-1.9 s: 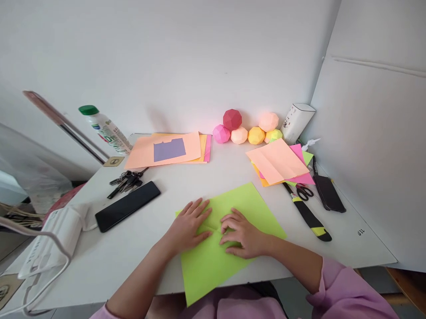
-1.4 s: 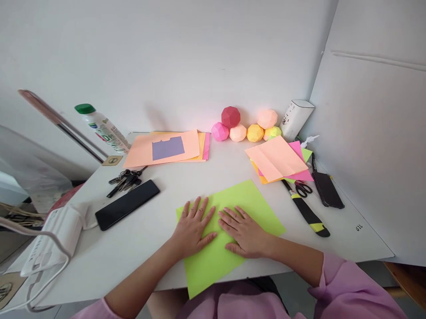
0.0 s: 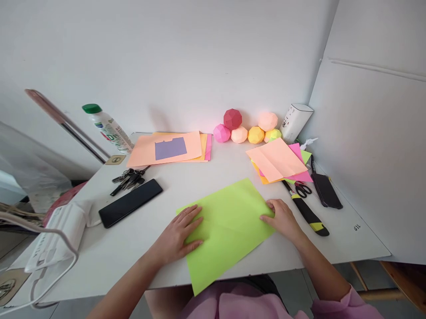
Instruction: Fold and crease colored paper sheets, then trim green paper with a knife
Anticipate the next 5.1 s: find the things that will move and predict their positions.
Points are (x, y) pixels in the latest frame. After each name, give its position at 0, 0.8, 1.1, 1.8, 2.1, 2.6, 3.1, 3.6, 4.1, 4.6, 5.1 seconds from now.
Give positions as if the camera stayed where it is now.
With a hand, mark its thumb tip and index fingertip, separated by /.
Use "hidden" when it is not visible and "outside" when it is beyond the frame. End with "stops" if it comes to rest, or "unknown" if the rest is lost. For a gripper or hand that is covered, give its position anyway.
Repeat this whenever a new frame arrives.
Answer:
lime green paper sheet: (225, 229) (226, 229) (226, 230) (229, 229) (231, 221) (236, 222) (232, 222) (235, 222) (235, 223) stops
left hand: (200, 240)/(205, 220) (195, 234)/(202, 217) (175, 223)/(194, 208) (181, 222)/(190, 207) (186, 218)/(188, 202) (197, 227)/(200, 217) (200, 233)/(199, 217) (207, 218)/(204, 206) (212, 228)/(204, 205) (216, 225)/(217, 204) (207, 221)/(206, 202)
right hand: (263, 216)/(265, 205) (265, 209)/(267, 209) (267, 210)/(264, 202) (239, 267)/(238, 233) (245, 239)/(243, 218) (249, 236)/(242, 227) (242, 234)/(233, 225) (228, 243)/(224, 225) (211, 232)/(213, 207) (215, 232)/(218, 205) (207, 233)/(209, 207)

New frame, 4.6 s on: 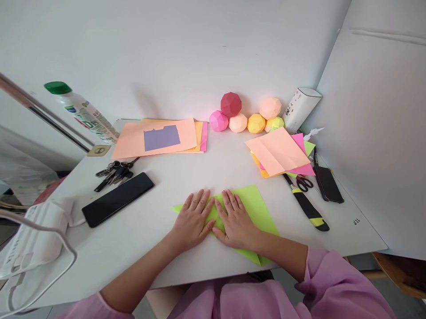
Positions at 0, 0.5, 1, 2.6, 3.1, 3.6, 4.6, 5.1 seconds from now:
lime green paper sheet: (236, 217) (237, 218) (234, 217) (227, 214) stops
thin red pen: hidden hidden hidden hidden (306, 184) (224, 169) (236, 180) (235, 181)
left hand: (214, 221)/(215, 199) (204, 217)/(202, 197) (208, 216)/(208, 197) (231, 228)/(224, 193) stops
right hand: (213, 229)/(216, 200) (204, 230)/(206, 202) (221, 242)/(226, 209) (312, 180)/(308, 180) (314, 193)/(305, 192) (226, 168)/(234, 172) (222, 180)/(230, 181) (221, 180)/(229, 182)

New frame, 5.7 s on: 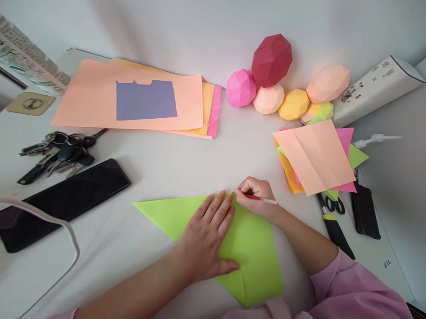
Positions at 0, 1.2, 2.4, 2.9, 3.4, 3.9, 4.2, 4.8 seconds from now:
lime green paper sheet: (234, 239) (230, 222) (220, 221) stops
thin red pen: (257, 198) (275, 191) (277, 308) (275, 305) (274, 304) (274, 303) (274, 303) (274, 298)
left hand: (244, 266)/(234, 207) (235, 246)/(226, 194) (241, 275)/(232, 219) stops
right hand: (236, 191)/(246, 197) (255, 176)/(261, 182) (249, 289)/(263, 302) (248, 289)/(261, 300) (249, 289)/(262, 301) (249, 288)/(262, 300) stops

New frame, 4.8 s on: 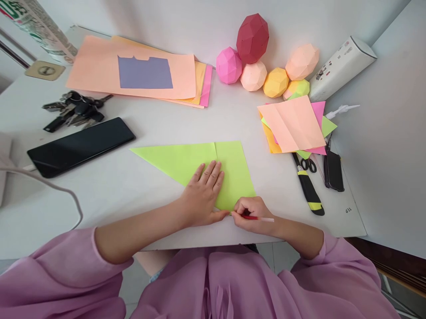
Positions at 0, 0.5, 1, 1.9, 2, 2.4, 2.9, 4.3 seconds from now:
thin red pen: (253, 218) (262, 200) (257, 199) (254, 206) (253, 206) (253, 206) (258, 205) hidden
creased peach paper square: (292, 124) (292, 124) (292, 124) (292, 124) (292, 124) (292, 124) (292, 124) (362, 124)
stack of pink, green and orange papers: (318, 120) (318, 120) (318, 120) (318, 120) (318, 120) (318, 120) (318, 120) (347, 114)
left hand: (230, 211)/(223, 173) (229, 210)/(223, 173) (212, 163)/(214, 153) (209, 159)/(203, 141) (210, 159)/(205, 142) (211, 160)/(204, 142) (210, 161)/(206, 144) (210, 162)/(206, 146)
right hand: (234, 214)/(243, 218) (240, 196)/(248, 200) (244, 186)/(237, 182) (242, 190)/(235, 190) (242, 189)/(235, 190) (243, 188)/(235, 190) (246, 184)/(242, 186) (359, 142)/(357, 139)

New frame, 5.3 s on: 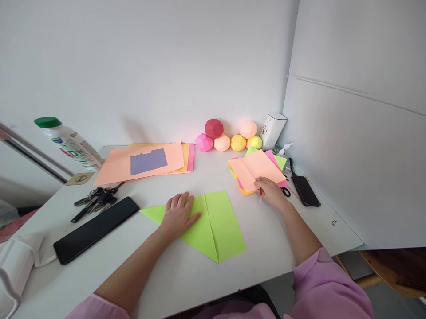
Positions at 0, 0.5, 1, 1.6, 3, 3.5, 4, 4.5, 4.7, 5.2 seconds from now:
thin red pen: (261, 195) (254, 207) (245, 222) (232, 243) (231, 228) (229, 223) (228, 222) stops
creased peach paper square: (258, 170) (250, 179) (242, 203) (229, 241) (232, 220) (222, 204) (220, 199) stops
stack of pink, green and orange papers: (273, 164) (258, 171) stops
left hand: (198, 211)/(192, 199) (198, 211)/(193, 198) (191, 207)/(193, 199) (199, 216)/(195, 204) (209, 232)/(210, 219) (209, 238)/(212, 219) (210, 238)/(211, 218) stops
right hand: (258, 190)/(253, 188) (254, 196)/(251, 204) unknown

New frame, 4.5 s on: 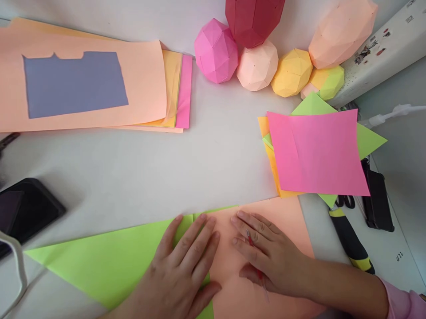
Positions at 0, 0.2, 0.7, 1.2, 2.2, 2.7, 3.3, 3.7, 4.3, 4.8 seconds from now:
thin red pen: (254, 250) (253, 249) (254, 249) (254, 252) (253, 251) (253, 251) (253, 251) (253, 251) (253, 251) (257, 258)

